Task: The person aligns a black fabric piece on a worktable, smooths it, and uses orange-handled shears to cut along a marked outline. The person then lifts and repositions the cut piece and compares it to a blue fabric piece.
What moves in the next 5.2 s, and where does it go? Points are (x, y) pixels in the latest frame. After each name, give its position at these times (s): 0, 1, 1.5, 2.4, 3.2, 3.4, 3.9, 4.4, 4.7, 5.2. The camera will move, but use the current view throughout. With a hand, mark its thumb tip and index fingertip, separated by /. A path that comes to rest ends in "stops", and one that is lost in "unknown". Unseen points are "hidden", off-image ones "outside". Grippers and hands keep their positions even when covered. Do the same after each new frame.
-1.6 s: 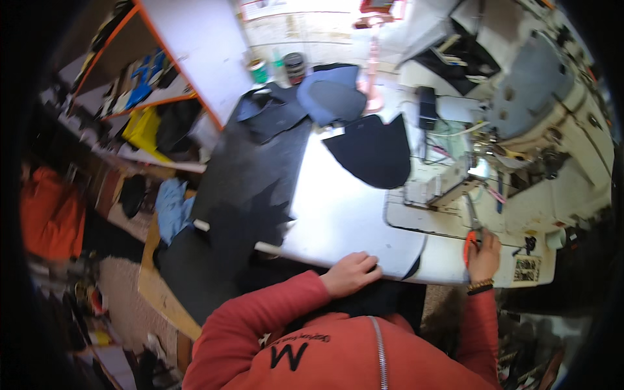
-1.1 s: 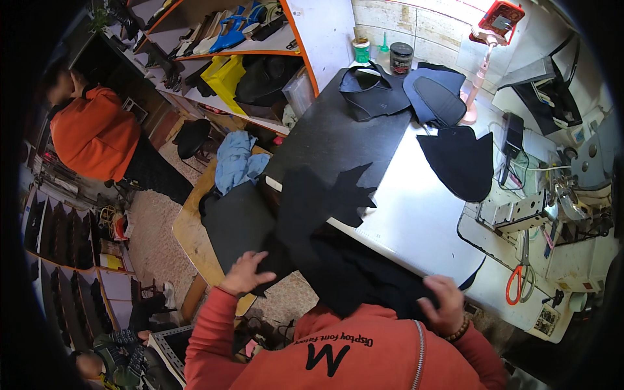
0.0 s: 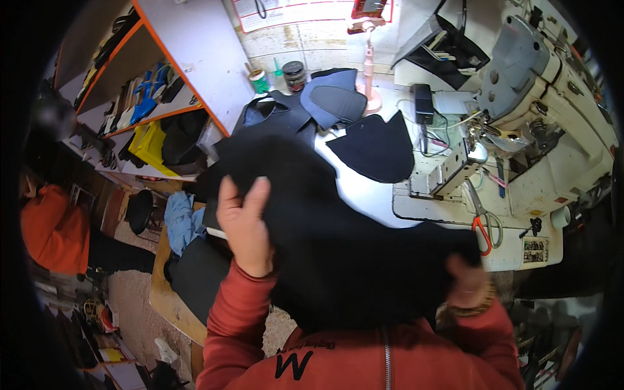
large black fabric sheet: (336, 249) (394, 248) (304, 255) (300, 242) (322, 249) (317, 252) (340, 252) (338, 244) (334, 240) (271, 224)
blue and black shoe upper: (278, 115) (278, 115) (278, 115) (278, 115) (278, 115) (278, 115) (278, 115) (278, 115) (278, 116) (249, 79)
left hand: (273, 185)/(267, 167) (318, 226)/(317, 216) (193, 229)/(191, 226) (194, 203)/(195, 202) (207, 236)/(202, 233) (202, 241)/(196, 243) (294, 233)/(290, 201) (309, 223)/(307, 193) (275, 124)/(265, 121) (208, 93)/(215, 89)
right hand: (437, 260)/(429, 237) (488, 236)/(484, 227) (416, 245)/(426, 218) (392, 284)/(393, 274) (440, 247)/(438, 242) (425, 247)/(425, 226) (430, 246)/(432, 229) (394, 271)/(398, 237) stops

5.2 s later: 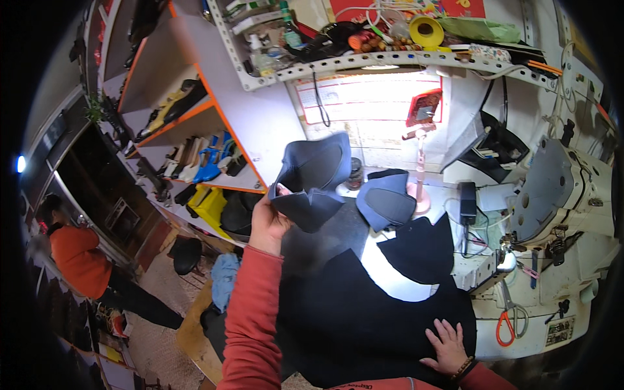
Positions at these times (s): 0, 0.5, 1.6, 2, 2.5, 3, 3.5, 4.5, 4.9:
blue and black shoe upper: (312, 180) (313, 195) (405, 298) (412, 295) (410, 297) (403, 309) (389, 318) (413, 307) (436, 331)
left hand: (274, 187)/(281, 185) (270, 188)/(281, 195) (363, 310)/(383, 312) (367, 298)/(390, 301) (385, 339)/(397, 350) (357, 320)/(393, 330) (359, 318)/(380, 306) (371, 303)/(379, 299) (397, 362)/(401, 326)
right hand: (419, 363)/(427, 333) (420, 362)/(426, 333) (443, 302)/(423, 310) (427, 343)/(414, 343) (437, 325)/(429, 308) (452, 310)/(448, 290) (441, 342)/(427, 328) (428, 328)/(439, 305) (448, 311)/(469, 292)

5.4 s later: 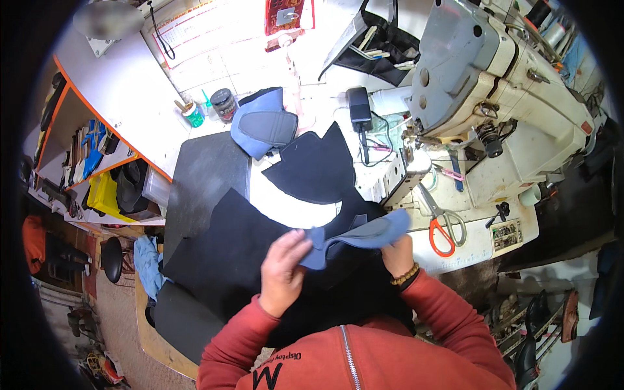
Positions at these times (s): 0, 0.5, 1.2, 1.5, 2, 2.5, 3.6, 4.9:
large black fabric sheet: (312, 288) (312, 288) (312, 288) (264, 245) (265, 249) (263, 250) (259, 258) (277, 281)
blue and black shoe upper: (353, 239) (372, 251) (358, 256) (366, 268) (362, 286) (354, 290) (361, 295) (354, 273)
left hand: (294, 265)/(305, 240) (320, 259)/(336, 246) (340, 215)/(335, 199) (348, 226)/(345, 220) (350, 238)/(353, 233) (346, 253)/(350, 240) (324, 261)/(321, 260) (298, 248)/(287, 248)
right hand: (374, 237)/(375, 229) (366, 249)/(364, 229) (364, 247)/(367, 235) (367, 256)/(370, 246) (376, 266)/(378, 260) (378, 265)/(379, 258) (382, 279)/(386, 277) (390, 247)/(386, 242)

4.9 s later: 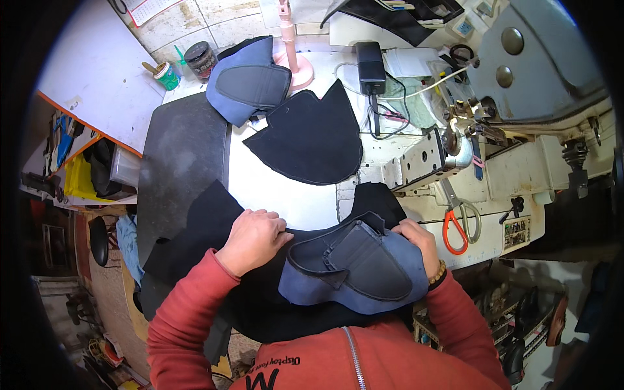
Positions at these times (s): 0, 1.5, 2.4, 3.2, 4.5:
large black fabric sheet: (263, 288) (302, 275) (274, 277) (271, 269) (294, 271)
blue and black shoe upper: (353, 265) (488, 217) (464, 176) stops
left hand: (287, 238)/(275, 237) (310, 278)/(309, 251) (203, 253)/(188, 242) (194, 261)/(200, 257) (213, 214)/(209, 199)
right hand: (398, 241)/(394, 235) (528, 213)/(523, 206) (323, 293)/(316, 254) (312, 288)/(314, 245) (386, 248)/(400, 225)

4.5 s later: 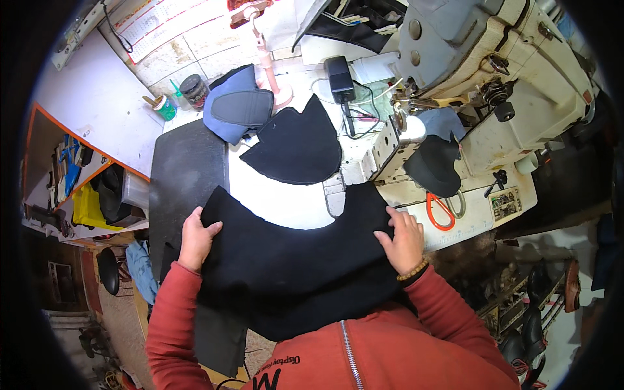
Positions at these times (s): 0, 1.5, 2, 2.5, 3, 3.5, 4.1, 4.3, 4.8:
large black fabric sheet: (297, 268) (142, 205) (173, 330) outside (328, 343) (354, 332) (349, 298) (383, 297) (317, 270)

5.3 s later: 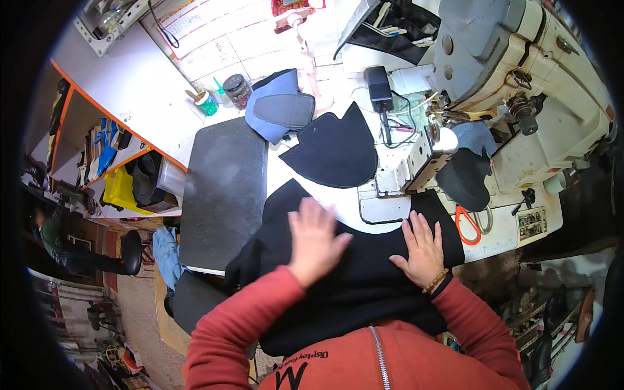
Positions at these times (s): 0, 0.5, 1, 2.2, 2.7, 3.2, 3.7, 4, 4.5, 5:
large black fabric sheet: (351, 278) (327, 298) stops
blue and black shoe upper: (466, 169) (466, 169) (487, 166) (368, 272) (297, 250) (273, 229) (271, 225) (274, 220) (285, 232) (291, 228)
left hand: (348, 241)/(336, 211) (332, 243)/(303, 206) (333, 239)/(305, 205) (313, 246)/(329, 218) (315, 252)/(315, 227) (299, 227)/(303, 221) (302, 245)/(295, 229) (303, 251)/(303, 233) (311, 236)/(305, 223) (311, 233)/(307, 217)
right hand: (391, 258)/(406, 222) (408, 253)/(418, 217) (505, 180)/(508, 152) (408, 253)/(421, 231) (333, 275)/(323, 238) (306, 263)/(302, 230) (296, 257)/(300, 220) (295, 250)/(305, 211) (330, 244)/(331, 234) (341, 230)/(341, 233)

